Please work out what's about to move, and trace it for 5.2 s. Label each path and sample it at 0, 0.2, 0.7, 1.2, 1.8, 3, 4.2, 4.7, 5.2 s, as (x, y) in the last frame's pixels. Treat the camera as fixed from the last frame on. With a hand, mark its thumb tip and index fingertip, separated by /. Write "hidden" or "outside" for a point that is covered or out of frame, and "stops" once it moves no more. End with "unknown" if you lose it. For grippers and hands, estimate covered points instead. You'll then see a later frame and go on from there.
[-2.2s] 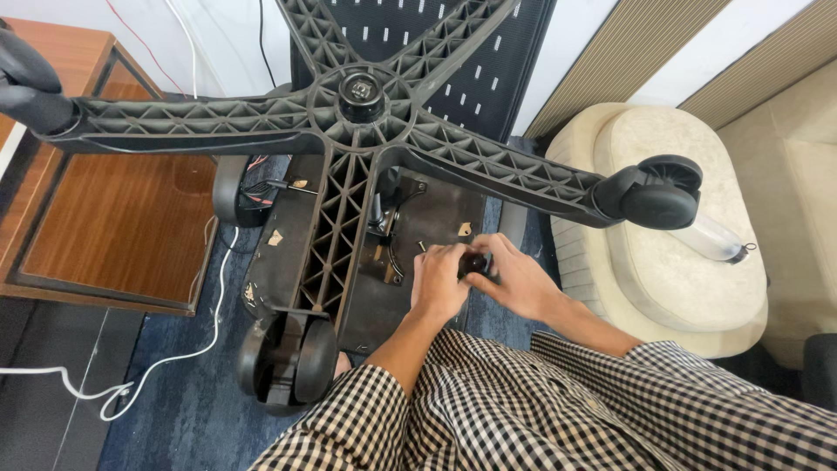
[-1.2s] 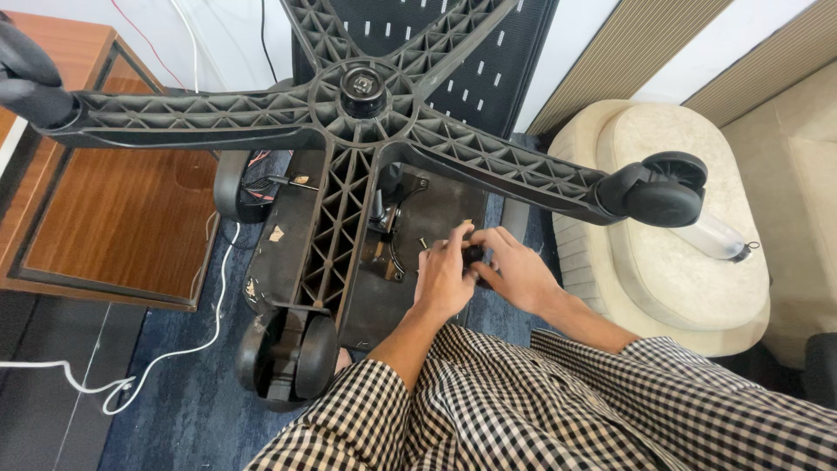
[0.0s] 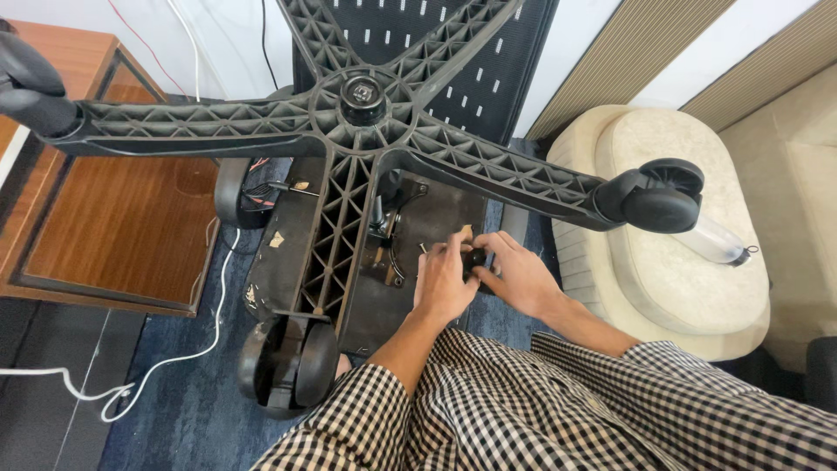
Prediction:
left hand: (475, 277)/(466, 238) (471, 277)/(470, 252) (475, 273)/(465, 252) (475, 271)/(464, 245) (475, 275)/(469, 248) (477, 283)/(470, 256) (469, 267)/(462, 243) (473, 272)/(462, 246) (474, 273)/(469, 245)

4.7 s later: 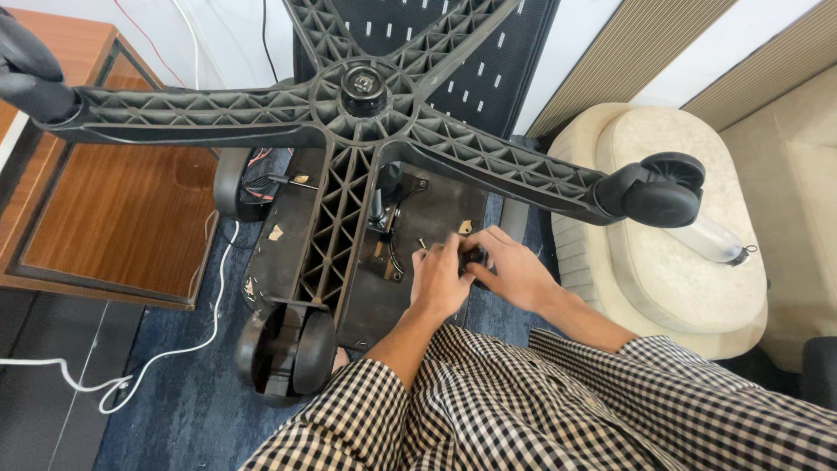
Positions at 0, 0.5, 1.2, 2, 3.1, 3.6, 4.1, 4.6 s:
left hand: (473, 271)/(463, 245) (474, 272)/(470, 244) (474, 273)/(463, 221) (476, 274)/(467, 245) (476, 279)/(469, 251) (480, 284)/(470, 254) (477, 283)/(469, 256) (467, 273)/(470, 243)
right hand: (470, 271)/(464, 244) (473, 264)/(474, 240) (470, 270)/(478, 246) (473, 273)/(467, 248) (474, 278)/(485, 253) (467, 272)/(476, 249) (468, 279)/(478, 254) (471, 278)/(472, 247)

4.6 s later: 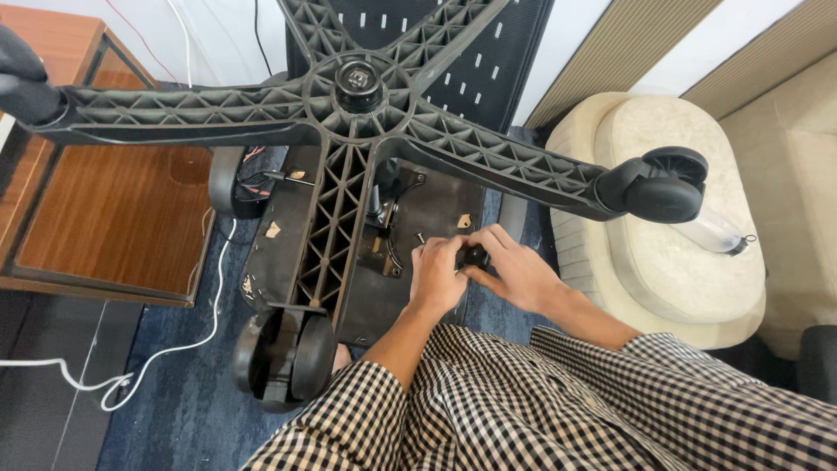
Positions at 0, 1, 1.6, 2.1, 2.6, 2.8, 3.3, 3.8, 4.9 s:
black-handled screwdriver: (473, 256) (471, 258) (470, 257) (474, 258) (478, 256) (475, 260) (477, 262) (478, 262) (485, 243)
left hand: (467, 269)/(470, 238) (469, 273)/(468, 243) (473, 276)/(468, 249) (469, 269)/(468, 242) (476, 271)/(472, 238) (476, 279)/(470, 250) (471, 275)/(471, 249) (477, 276)/(473, 246) (486, 265)/(481, 232)
right hand: (471, 274)/(473, 243) (475, 272)/(466, 244) (469, 269)/(474, 246) (471, 279)/(469, 248) (475, 271)/(469, 245) (470, 276)/(478, 249) (472, 283)/(470, 251) (479, 280)/(476, 251) (485, 255)/(496, 235)

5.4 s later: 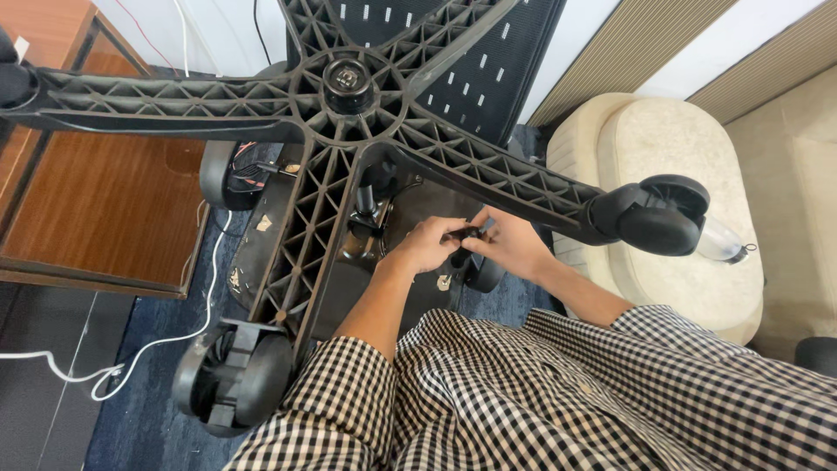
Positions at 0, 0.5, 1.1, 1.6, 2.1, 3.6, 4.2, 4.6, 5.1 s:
black-handled screwdriver: (467, 233) (471, 234) (472, 244) (473, 245) (471, 247) stops
left hand: (461, 243)/(472, 224) (471, 253)/(464, 224) (476, 265)/(470, 232) (468, 260)/(467, 224) (471, 262)/(468, 235) (467, 265)/(462, 240) (464, 262)/(463, 231) (465, 261)/(459, 233) (469, 272)/(457, 241)
right hand: (468, 245)/(477, 230) (470, 244)/(476, 229) (466, 259)/(481, 233) (467, 264)/(477, 232) (474, 264)/(471, 234) (468, 268)/(479, 243) (473, 263)/(469, 234) (469, 265)/(467, 235) (465, 265)/(485, 241)

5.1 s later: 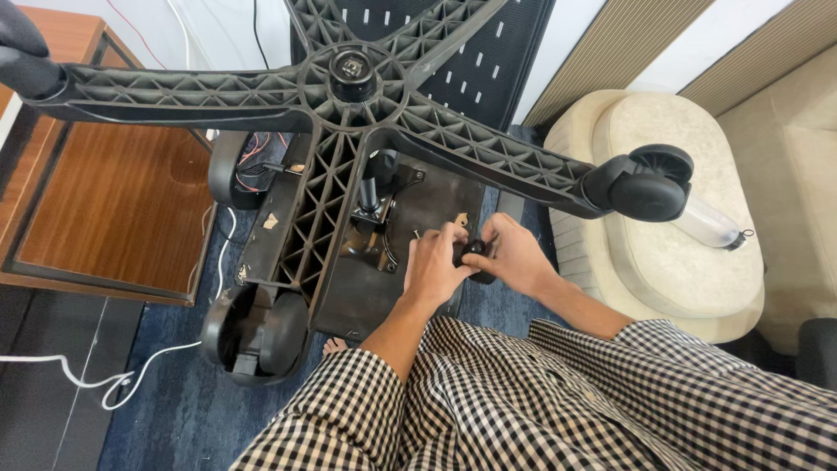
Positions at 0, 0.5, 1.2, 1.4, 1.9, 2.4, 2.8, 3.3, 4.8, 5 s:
left hand: (474, 268)/(461, 239) (468, 264)/(466, 236) (473, 255)/(460, 207) (467, 260)/(464, 237) (471, 256)/(466, 231) (470, 255)/(464, 225) (476, 262)/(469, 235) stops
right hand: (469, 261)/(489, 237) (468, 257)/(480, 237) (475, 256)/(472, 233) (467, 260)/(472, 235) (477, 254)/(470, 230) (472, 253)/(468, 230) (473, 259)/(474, 232) (469, 258)/(485, 238) (471, 260)/(470, 228) (472, 251)/(473, 231)

